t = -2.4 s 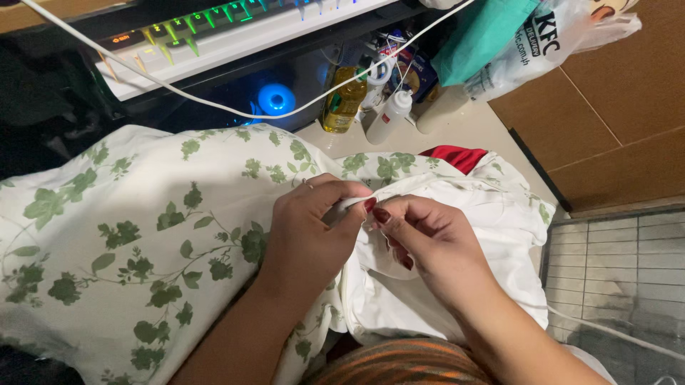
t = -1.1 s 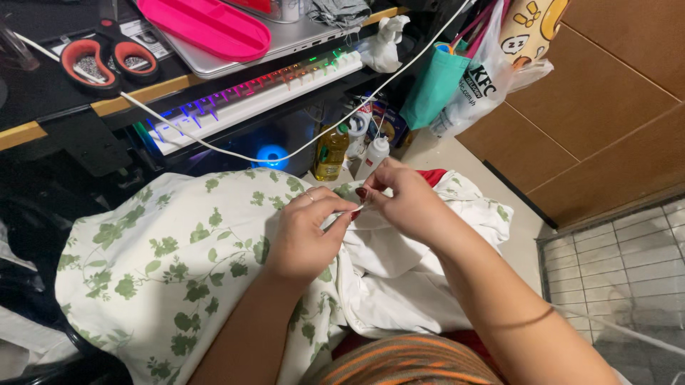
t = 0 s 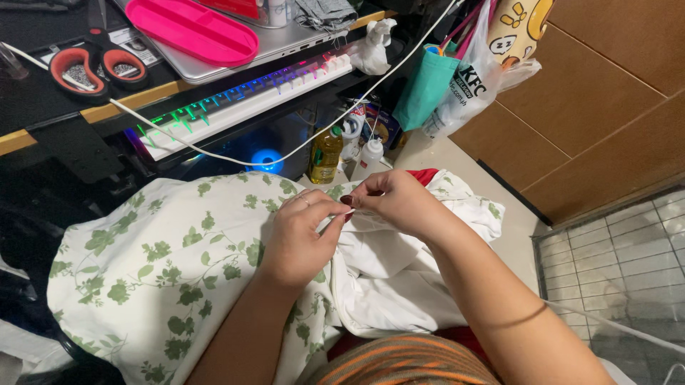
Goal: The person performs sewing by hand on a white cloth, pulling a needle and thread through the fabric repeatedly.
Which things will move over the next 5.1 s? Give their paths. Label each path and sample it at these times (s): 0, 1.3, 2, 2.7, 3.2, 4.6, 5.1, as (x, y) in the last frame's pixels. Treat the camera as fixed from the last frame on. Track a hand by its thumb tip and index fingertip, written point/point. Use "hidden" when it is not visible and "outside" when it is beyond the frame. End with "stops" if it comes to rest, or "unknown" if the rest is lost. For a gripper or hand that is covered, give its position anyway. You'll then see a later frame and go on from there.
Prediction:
sewing needle with white thread: (350, 205) (451, 137) (380, 182) (362, 204) (361, 206) (356, 223) (356, 220)
right hand: (352, 199)/(356, 208) (456, 137)/(450, 140) (388, 176)/(382, 169) (384, 209)/(366, 199) (387, 206)/(365, 198) (380, 224)/(362, 222) (371, 222)/(362, 216)

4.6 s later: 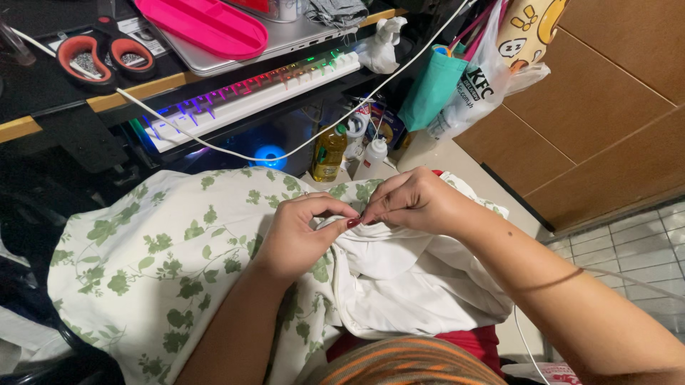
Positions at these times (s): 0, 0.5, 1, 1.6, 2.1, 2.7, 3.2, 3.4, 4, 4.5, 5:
sewing needle with white thread: (360, 220) (359, 217) (360, 218) (367, 204) (364, 206) (366, 207) (364, 214) (361, 221) (359, 217) stops
right hand: (383, 222)/(366, 219) (375, 219)/(366, 214) (379, 224)/(368, 217) (389, 212)/(373, 200) (394, 215)/(371, 200) (400, 216)/(375, 201) (397, 221)/(371, 211) (387, 227)/(365, 217) (376, 225)/(362, 213) (374, 233)/(357, 208) (374, 220)/(364, 210)

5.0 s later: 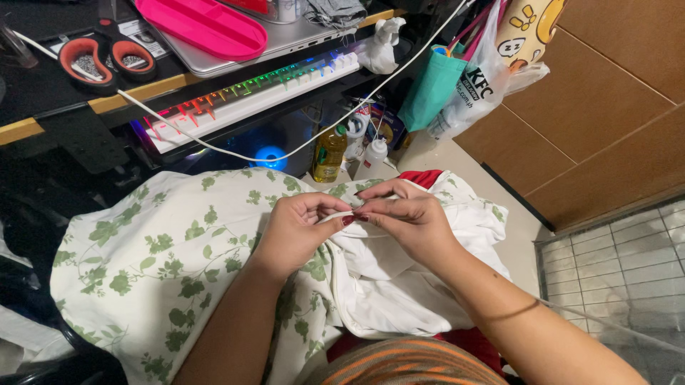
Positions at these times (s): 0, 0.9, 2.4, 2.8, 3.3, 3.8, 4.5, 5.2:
sewing needle with white thread: (355, 213) (482, 140) (345, 220) (348, 215) (348, 212) (347, 221) stops
left hand: (344, 221)/(351, 208) (339, 211)/(333, 208) (338, 215)/(342, 206) (336, 213)/(338, 200) (336, 211)/(339, 202) (336, 210)/(340, 200) (336, 214)/(339, 206) (336, 216)/(340, 208)
right hand: (372, 220)/(363, 210) (486, 146)/(485, 143) (364, 223)/(358, 226) (364, 215)/(357, 221) (360, 214)/(354, 216) (364, 224)/(355, 226) stops

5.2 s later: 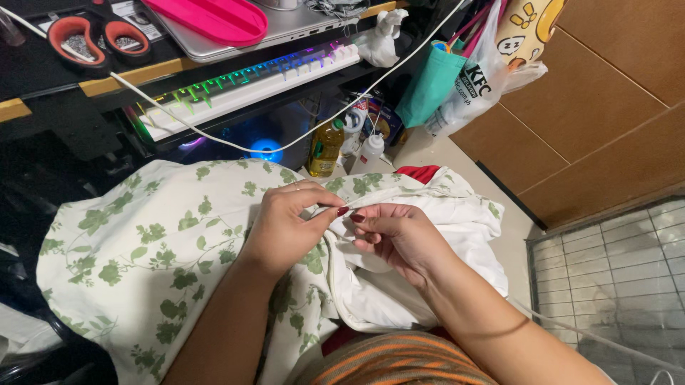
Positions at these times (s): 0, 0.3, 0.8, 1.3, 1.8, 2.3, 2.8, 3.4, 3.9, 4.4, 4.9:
sewing needle with white thread: (350, 214) (350, 215) (349, 212) (350, 212) (350, 211) (347, 208) (348, 208) (348, 208) (351, 209) (353, 205) (356, 198)
left hand: (335, 210)/(339, 202) (332, 208)/(338, 199) (334, 209)/(340, 198) (336, 209)/(341, 202) (338, 211)/(343, 202) (332, 207)/(339, 196) (334, 206)/(337, 200) (334, 205)/(338, 194) (336, 211)/(342, 201) (340, 210)/(344, 204) (349, 206)/(352, 203)
right hand: (366, 220)/(357, 219) (366, 220)/(357, 218) (365, 218)/(357, 217) (364, 219)/(356, 217) (361, 217)/(356, 215) (364, 214)/(356, 216) (363, 213)/(355, 213) (367, 215)/(357, 210) (365, 212)/(369, 204) (373, 184)/(376, 179) (364, 197)/(368, 202)

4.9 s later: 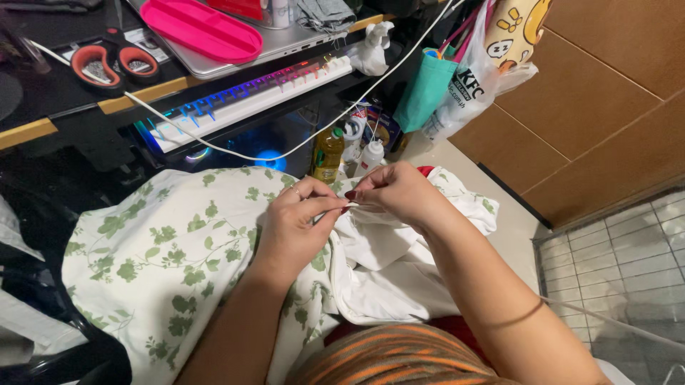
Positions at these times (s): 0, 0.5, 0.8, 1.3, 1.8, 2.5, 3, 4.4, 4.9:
sewing needle with white thread: (350, 200) (377, 156) (380, 151) (393, 123) (392, 151) (381, 145) (396, 160) (419, 161) (403, 138)
left hand: (340, 206)/(343, 203) (339, 206)/(343, 198) (338, 207)/(340, 197) (328, 202)/(328, 196) (328, 201)/(330, 197) (336, 201)/(335, 199) (352, 212)/(351, 207) (350, 212)/(345, 209) (351, 226)/(342, 218)
right hand: (358, 198)/(362, 203) (381, 157)/(378, 162) (393, 143)/(386, 149) (398, 118)/(402, 118) (397, 146)/(397, 145) (386, 148)/(384, 143) (401, 160)/(400, 155) (423, 163)/(424, 157) (404, 145)/(407, 138)

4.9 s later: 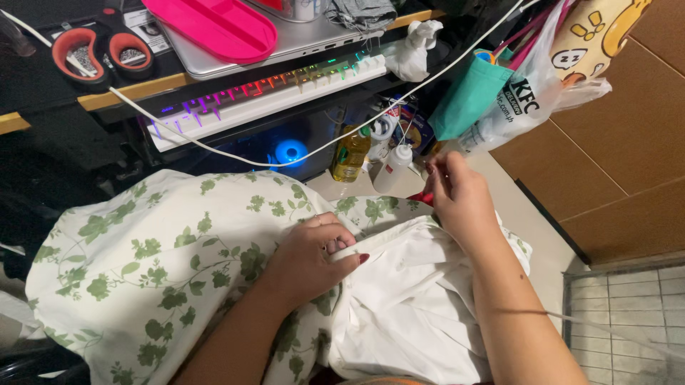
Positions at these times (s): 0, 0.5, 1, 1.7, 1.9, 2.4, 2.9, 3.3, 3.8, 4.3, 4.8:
sewing needle with white thread: (430, 163) (382, 191) (369, 216) (364, 232) (365, 231) (380, 228) (371, 232) (368, 235) (355, 240) (362, 236) (362, 233)
left hand: (358, 260)/(350, 250) (351, 252)/(353, 241) (342, 240)/(348, 232) (346, 241)/(354, 232) (344, 239)/(354, 236) (348, 238)/(348, 241) (349, 237)/(350, 239) (348, 238)/(348, 240) (343, 240)/(345, 241) (341, 238)/(349, 229) (342, 238)/(349, 233)
right hand: (431, 171)/(435, 163) (389, 198)/(390, 189) (378, 221)/(375, 212) (378, 231)/(370, 229) (381, 229)/(374, 226) (394, 232)/(385, 222) (385, 237)/(377, 222) (385, 241)/(374, 229) (365, 250)/(359, 241) (375, 240)/(369, 232) (378, 235)/(371, 228)

